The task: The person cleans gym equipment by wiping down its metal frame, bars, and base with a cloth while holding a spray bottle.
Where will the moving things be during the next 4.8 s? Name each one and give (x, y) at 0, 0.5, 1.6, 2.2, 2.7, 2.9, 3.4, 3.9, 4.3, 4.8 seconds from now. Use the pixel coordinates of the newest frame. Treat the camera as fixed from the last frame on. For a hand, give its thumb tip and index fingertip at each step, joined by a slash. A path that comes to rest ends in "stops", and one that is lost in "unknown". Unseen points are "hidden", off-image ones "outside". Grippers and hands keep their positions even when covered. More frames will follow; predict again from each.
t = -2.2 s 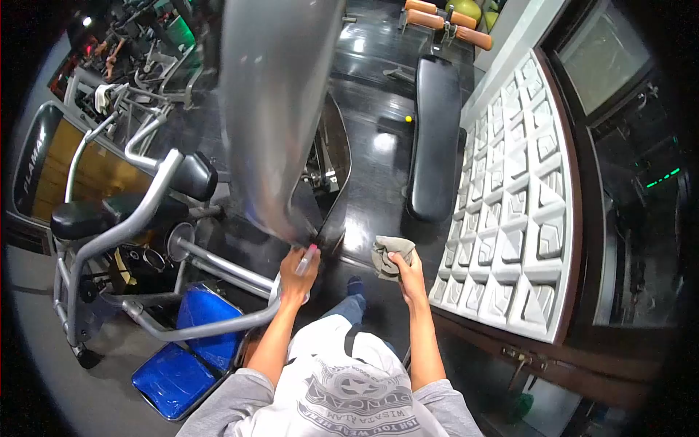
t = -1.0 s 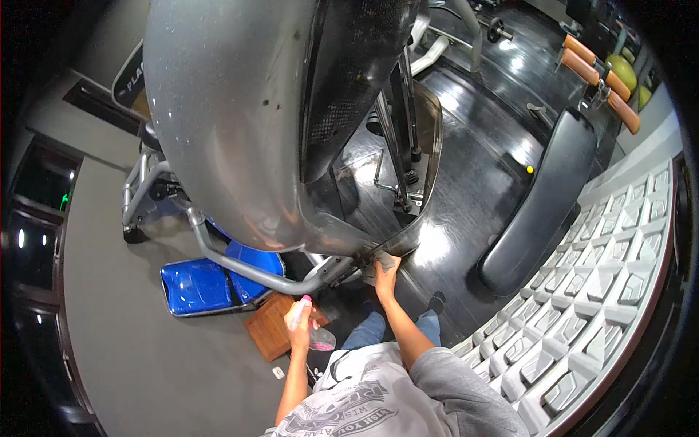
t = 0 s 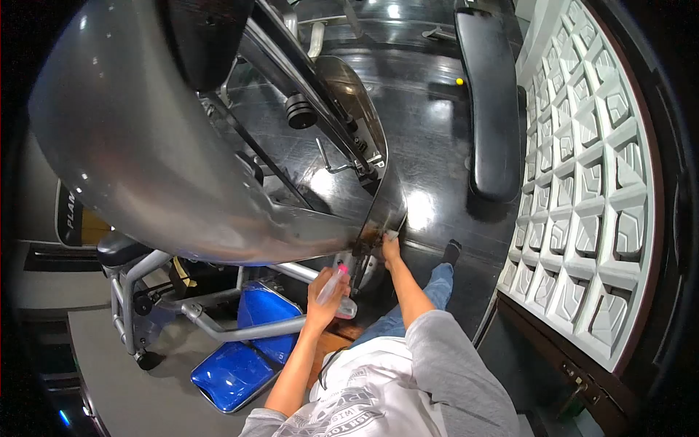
grey cleaning cloth: (390, 235) (379, 246) (397, 206) (398, 192) (392, 194) (370, 223) (385, 185) (384, 198) (390, 181) (395, 180)
clear spray bottle with pink nozzle: (337, 292) (340, 275) (347, 268) (349, 267) (349, 267) (352, 269) (355, 269) (375, 251) (377, 248) (375, 245)
left hand: (346, 277)/(346, 277) (345, 264)/(343, 248) (359, 259)/(355, 239) (361, 254)/(358, 236) (360, 251)/(357, 234) (358, 252)/(357, 237) (362, 251)/(357, 236) (368, 229)/(361, 224) (360, 226)/(359, 220) (359, 224)/(361, 219)
right hand: (383, 229)/(385, 227) (374, 240)/(379, 240) (395, 198)/(399, 195) (392, 183)/(401, 181) (388, 183)/(398, 177) (366, 224)/(374, 211) (383, 183)/(384, 172) (384, 211)/(370, 198) (388, 189)/(378, 174) (396, 164)/(400, 162)

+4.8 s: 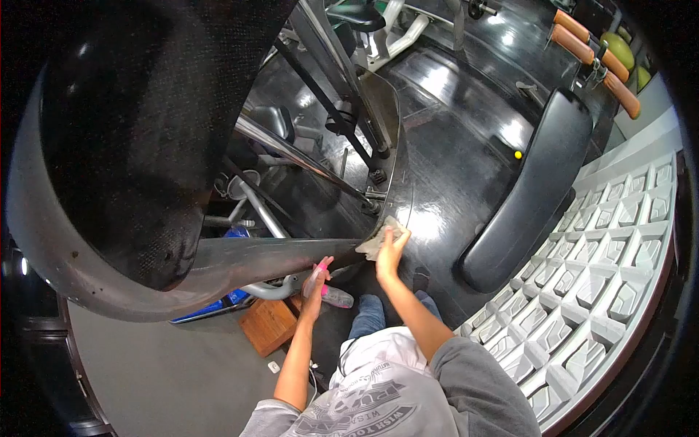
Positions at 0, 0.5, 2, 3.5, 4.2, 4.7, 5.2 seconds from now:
grey cleaning cloth: (381, 237) (381, 239) (402, 206) (385, 236) (374, 246) (387, 185) (377, 208)
clear spray bottle with pink nozzle: (327, 286) (327, 288) (348, 269) (351, 260) stops
left hand: (321, 267)/(331, 257) (319, 266)/(329, 257) (349, 251)/(355, 258) (348, 237)/(357, 245) stops
right hand: (389, 225)/(396, 222) (390, 227)/(396, 227) (403, 195)/(408, 191) (389, 216)/(398, 210) (370, 234)/(378, 222) (384, 185)/(388, 172) (377, 209)/(379, 194)

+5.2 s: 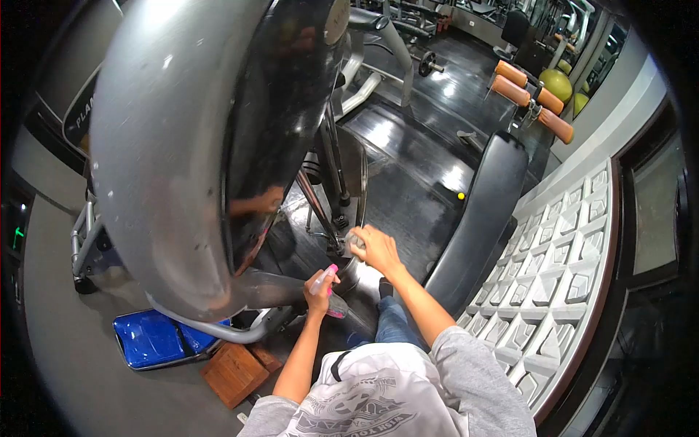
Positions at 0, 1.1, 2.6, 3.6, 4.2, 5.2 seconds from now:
grey cleaning cloth: (352, 243) (369, 236) (364, 243) (368, 200) (368, 196) (364, 204)
clear spray bottle with pink nozzle: (331, 292) (361, 258) (371, 229) (372, 225) (373, 227) (372, 231)
left hand: (330, 268)/(336, 277) (358, 237)/(361, 248) (370, 212)/(369, 225) stops
right hand: (352, 244)/(353, 231) (364, 226)/(366, 225) (360, 236)/(366, 236) (367, 187)/(371, 189) (366, 185)/(370, 186) (363, 204)/(362, 196)

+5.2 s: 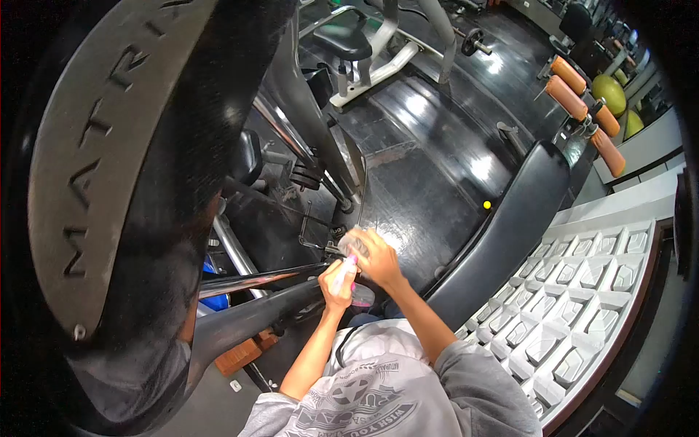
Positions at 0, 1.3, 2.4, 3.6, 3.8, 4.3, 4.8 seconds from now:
grey cleaning cloth: (353, 245) (369, 218) (370, 219) (364, 181) (373, 206) (364, 168) (370, 175)
clear spray bottle with pink nozzle: (354, 284) (359, 257) (369, 229) stops
left hand: (353, 264)/(356, 267) (350, 237)/(356, 247) (366, 217)/(364, 214) (365, 215)/(364, 223) (365, 218)/(365, 221) (364, 220)/(364, 219) (365, 214)/(365, 218)
right hand: (352, 245)/(353, 233) (365, 212)/(367, 202) (367, 211)/(372, 208) (360, 167)/(362, 165) (369, 192)/(371, 189) (358, 156)/(360, 152) (364, 163)/(365, 163)

